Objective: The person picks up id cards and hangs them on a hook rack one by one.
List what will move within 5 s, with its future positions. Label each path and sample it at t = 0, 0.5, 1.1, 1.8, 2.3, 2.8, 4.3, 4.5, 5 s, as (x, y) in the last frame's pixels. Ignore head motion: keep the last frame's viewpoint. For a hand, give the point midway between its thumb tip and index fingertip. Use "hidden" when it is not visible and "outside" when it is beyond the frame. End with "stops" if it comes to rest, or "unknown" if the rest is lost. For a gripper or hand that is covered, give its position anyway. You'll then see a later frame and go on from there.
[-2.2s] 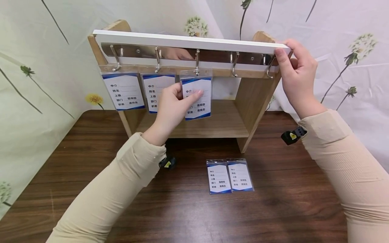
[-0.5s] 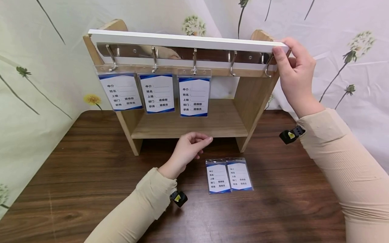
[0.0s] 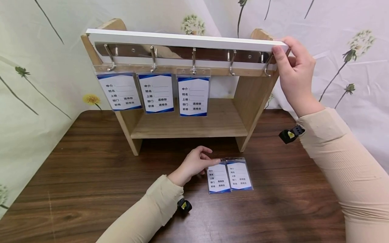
blue and white ID card in clear sleeve: (218, 176) (218, 176) (217, 176) (218, 177) (219, 179) (217, 167) (228, 139) (228, 135) (233, 123)
left hand: (207, 157) (205, 165) (204, 168) (204, 170) (204, 168) (209, 154) (219, 122) (220, 118) (221, 107)

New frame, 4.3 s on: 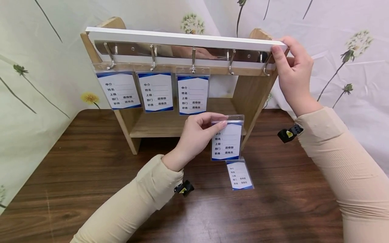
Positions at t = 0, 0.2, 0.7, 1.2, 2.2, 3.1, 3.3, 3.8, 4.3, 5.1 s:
blue and white ID card in clear sleeve: (227, 138) (227, 134) (232, 122) (230, 110) (232, 98) (229, 99) (229, 99) (229, 99) (228, 98) (228, 96)
left hand: (219, 121) (219, 117) (220, 106) (219, 90) (221, 75) stops

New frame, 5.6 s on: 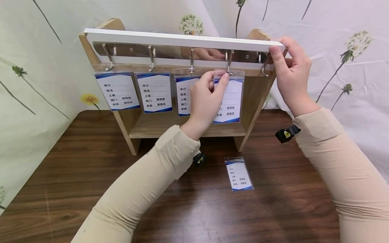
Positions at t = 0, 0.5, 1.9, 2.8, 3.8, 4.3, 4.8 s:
left hand: (219, 75) (220, 97) (222, 134) (225, 156) (224, 166) (222, 167) (222, 169)

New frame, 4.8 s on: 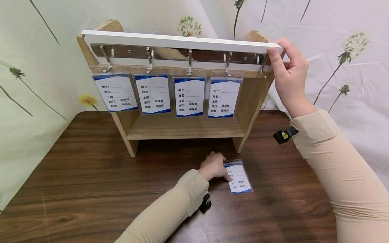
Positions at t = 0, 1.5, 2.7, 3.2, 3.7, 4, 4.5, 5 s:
blue and white ID card in clear sleeve: (238, 178) (237, 183) (237, 176) (240, 172) (246, 163) (248, 157) (253, 145) (255, 128)
left hand: (220, 170) (219, 175) (227, 164) (233, 155) (240, 145) (243, 139) (248, 126) (250, 107)

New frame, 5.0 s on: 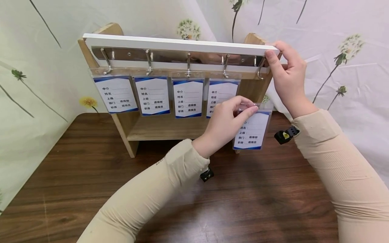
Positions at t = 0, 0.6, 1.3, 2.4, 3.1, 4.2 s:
blue and white ID card in clear sleeve: (252, 128) (254, 108) (257, 100) (253, 97) stops
left hand: (248, 108) (246, 84) (250, 78) (247, 76) (243, 88) (232, 117)

